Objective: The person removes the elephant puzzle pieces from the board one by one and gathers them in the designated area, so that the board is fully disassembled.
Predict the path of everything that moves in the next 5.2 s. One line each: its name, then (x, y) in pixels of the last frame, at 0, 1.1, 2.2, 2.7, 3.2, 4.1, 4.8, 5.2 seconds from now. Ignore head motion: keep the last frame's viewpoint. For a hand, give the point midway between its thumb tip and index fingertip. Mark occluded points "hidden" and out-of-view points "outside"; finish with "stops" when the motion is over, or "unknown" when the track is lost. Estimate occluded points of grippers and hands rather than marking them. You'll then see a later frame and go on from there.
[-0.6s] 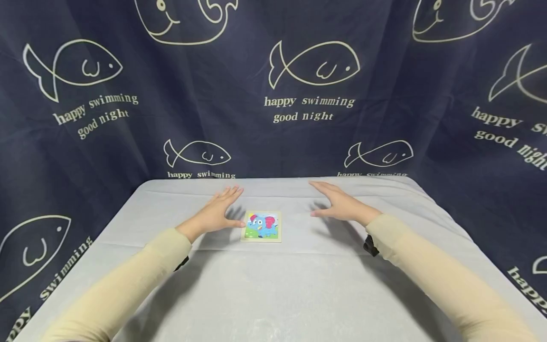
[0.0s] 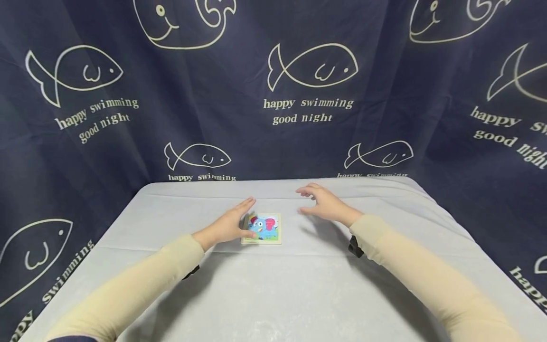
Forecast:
left hand: (260, 218) (273, 225) stops
right hand: (302, 201) (286, 215) (282, 220) stops

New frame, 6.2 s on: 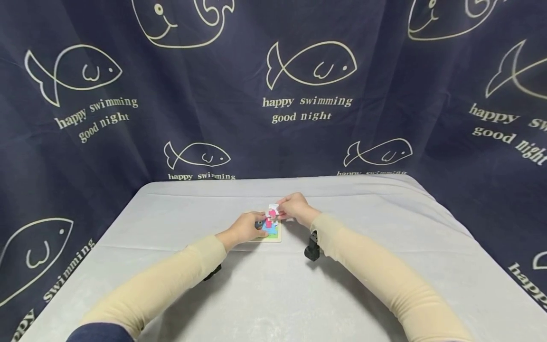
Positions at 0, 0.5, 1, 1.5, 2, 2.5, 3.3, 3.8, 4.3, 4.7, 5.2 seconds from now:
white and pink corner puzzle piece: (273, 210) (281, 203) (295, 198) (307, 199) (321, 200) (330, 200) (333, 204) stops
right hand: (282, 209) (289, 201) (304, 195) (317, 197) (331, 197) (341, 197) (344, 199) (343, 198) (341, 195) (336, 195) (330, 196)

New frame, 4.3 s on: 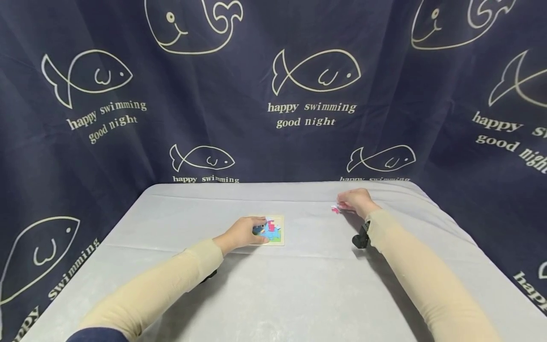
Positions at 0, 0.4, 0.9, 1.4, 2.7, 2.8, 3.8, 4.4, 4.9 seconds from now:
right hand: (344, 199) (339, 200) (333, 200) (329, 200) (299, 209) (297, 210) (284, 228) stops

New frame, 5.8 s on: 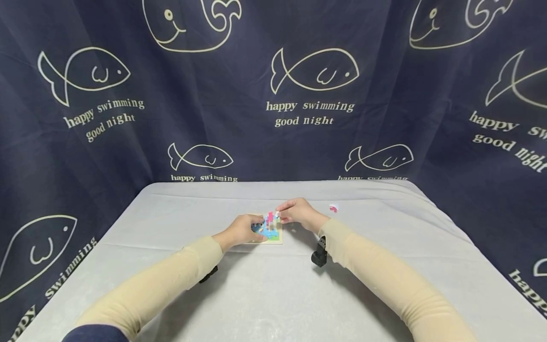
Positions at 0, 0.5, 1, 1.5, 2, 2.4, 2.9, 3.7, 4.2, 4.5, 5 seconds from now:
pink and blue edge puzzle piece: (273, 218) (279, 213) (286, 214) (291, 212) (302, 211) (313, 210) (322, 211) (336, 215) (336, 219) stops
right hand: (283, 214) (288, 211) (295, 211) (300, 210) (312, 209) (322, 208) (331, 208) (346, 212) stops

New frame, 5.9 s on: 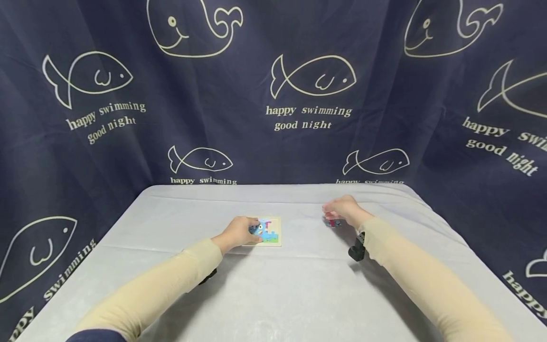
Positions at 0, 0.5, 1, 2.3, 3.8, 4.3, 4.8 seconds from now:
blue and green corner puzzle piece: (273, 237) (273, 237) (273, 237) (273, 237) (284, 228) (296, 224) (314, 219)
right hand: (330, 209) (313, 206) (301, 207) (279, 236) (290, 225) (302, 220) (321, 214)

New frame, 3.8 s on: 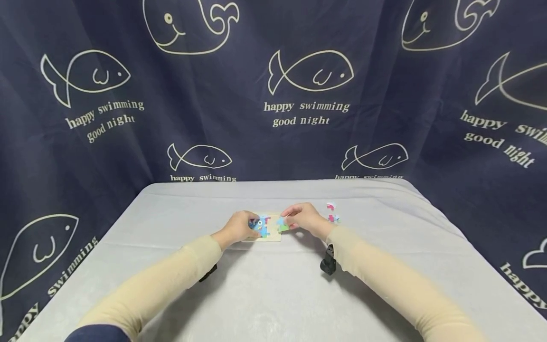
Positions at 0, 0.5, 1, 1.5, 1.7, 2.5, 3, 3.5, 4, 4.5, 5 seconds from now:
blue and green corner puzzle piece: (283, 224) (295, 220) (312, 214) (330, 213) (335, 217) (339, 232) (339, 232) (338, 233) (338, 233) hidden hidden
right hand: (289, 221) (301, 216) (320, 210) (339, 210) (343, 214) (346, 230) (345, 233) (341, 223) (320, 215) (298, 211) (282, 210)

